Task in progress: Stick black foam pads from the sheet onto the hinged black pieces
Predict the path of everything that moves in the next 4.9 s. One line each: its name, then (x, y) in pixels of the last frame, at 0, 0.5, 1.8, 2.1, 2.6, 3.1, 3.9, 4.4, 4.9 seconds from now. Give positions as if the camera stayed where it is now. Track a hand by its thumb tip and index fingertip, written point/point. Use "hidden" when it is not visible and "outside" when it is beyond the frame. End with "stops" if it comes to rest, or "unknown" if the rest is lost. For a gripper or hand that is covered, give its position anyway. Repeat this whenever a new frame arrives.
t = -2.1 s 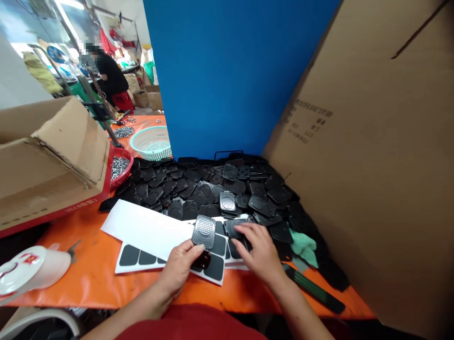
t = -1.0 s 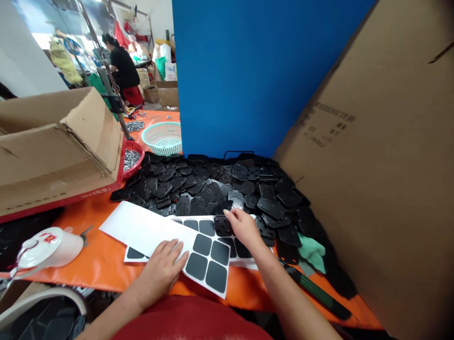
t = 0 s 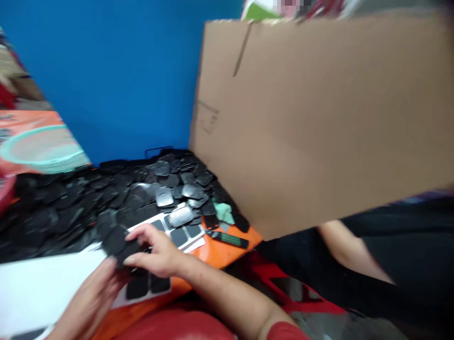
hinged black plastic piece: (119, 245) (152, 215) (158, 228) (158, 228) (158, 228) (158, 228) (158, 228) (158, 228) (154, 224)
white backing sheet with a few foam pads: (64, 288) (81, 284) (101, 260) (109, 262) (113, 273) (116, 275) (80, 289) (65, 295) (47, 303)
black foam pad: hidden hidden hidden hidden hidden hidden (184, 207) (157, 208) (168, 213)
left hand: (122, 254)/(138, 241) (123, 261)/(125, 264) (137, 278)/(132, 275) (138, 282)/(133, 281) (140, 290)/(134, 287) (143, 295)/(135, 283) (107, 297)/outside (130, 295)/(138, 272) (139, 270)/(143, 254)
right hand: (125, 260)/(131, 236) (148, 219)/(155, 207) (149, 279)/(133, 280) (149, 287)/(139, 287) (153, 297)/(143, 294) (157, 300)/(152, 299) (189, 218)/(190, 210) (161, 245)/(159, 215) (161, 228)/(168, 204)

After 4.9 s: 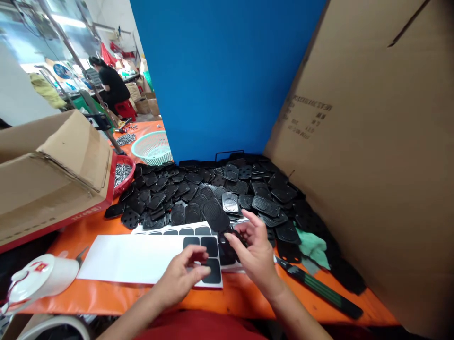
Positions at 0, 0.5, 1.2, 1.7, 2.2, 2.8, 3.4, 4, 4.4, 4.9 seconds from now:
hinged black plastic piece: (221, 228) (208, 260) (214, 268) (210, 262) stops
black foam pad: (239, 222) (228, 249) (233, 276) (217, 285) (213, 284) stops
left hand: (208, 268)/(210, 253) (213, 270)/(214, 266) (209, 292)/(220, 265) (200, 246)/(222, 259) (200, 247)/(222, 260) (200, 248)/(222, 260) (199, 248)/(222, 262) (199, 247)/(221, 261) (198, 248)/(221, 261) (193, 245)/(219, 263)
right hand: (230, 235)/(240, 213) (241, 254)/(239, 254) (240, 264)/(243, 269) (223, 271)/(228, 278) (219, 270)/(224, 278) (218, 268)/(223, 276) stops

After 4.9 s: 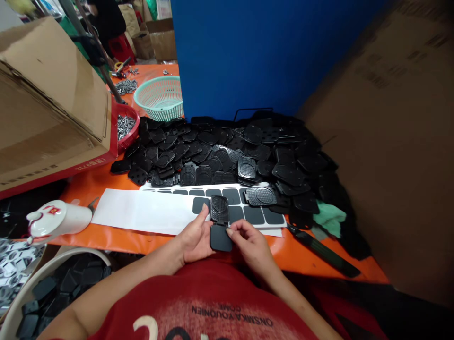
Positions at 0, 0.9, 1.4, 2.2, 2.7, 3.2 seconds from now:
hinged black plastic piece: (220, 220) (219, 220) (219, 220) (216, 223) (73, 273) hidden
black foam pad: (221, 238) (220, 237) (220, 239) (214, 245) (80, 298) hidden
left hand: (205, 204)/(232, 222) (203, 203)/(231, 223) (225, 237)/(224, 226) (228, 232)/(220, 228) (89, 275)/(90, 276) unknown
right hand: (228, 228)/(231, 234) (227, 228)/(229, 233) (232, 233)/(230, 241) (243, 234)/(248, 245) (245, 239)/(245, 239) (241, 238)/(241, 236)

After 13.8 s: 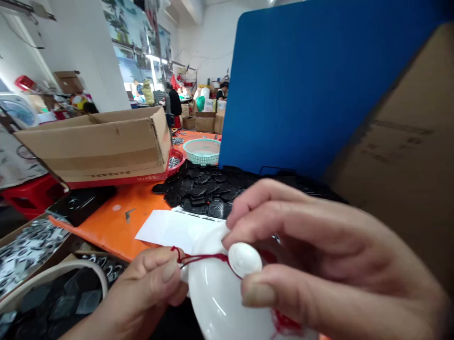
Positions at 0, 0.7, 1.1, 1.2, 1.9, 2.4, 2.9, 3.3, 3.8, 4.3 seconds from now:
hinged black plastic piece: hidden (292, 243) (292, 243) (292, 243) (292, 243) (292, 243) (289, 240) (283, 238) (285, 252) (262, 291)
white backing sheet with a few foam pads: (181, 230) (181, 230) (181, 230) (181, 230) (211, 249) (222, 249) (220, 259) (214, 255) stops
white lidded mug: (238, 283) (120, 209) (118, 208) (118, 208) (112, 206) stops
left hand: (174, 270)/(166, 297) (104, 215)/(96, 226) unknown

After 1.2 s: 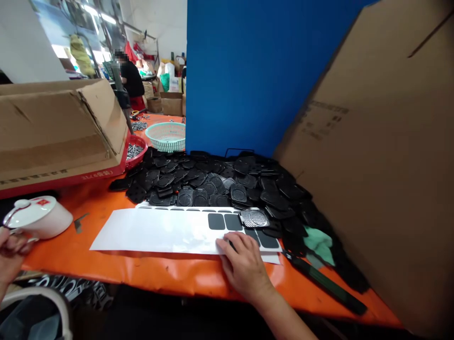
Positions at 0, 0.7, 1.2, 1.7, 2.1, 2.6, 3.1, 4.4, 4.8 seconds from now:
hinged black plastic piece: (253, 218) (253, 218) (253, 218) (250, 219) (245, 218) (246, 235) (225, 280) outside (243, 322)
white backing sheet with a few foam pads: (174, 231) (157, 253) (183, 241) (184, 252) (183, 248) stops
white lidded mug: (62, 218) (44, 221) stops
black and green utility knife: (327, 284) (327, 284) (327, 284) (327, 284) (327, 284) (327, 284) (327, 284) (305, 272) outside
right hand: (227, 251)/(217, 242) (208, 296)/(198, 285) (273, 251)/(252, 228) (262, 228)/(251, 222) (245, 230)/(245, 213) (254, 232)/(243, 237) (236, 281)/(227, 277) (305, 277)/(306, 263) outside/(272, 323)

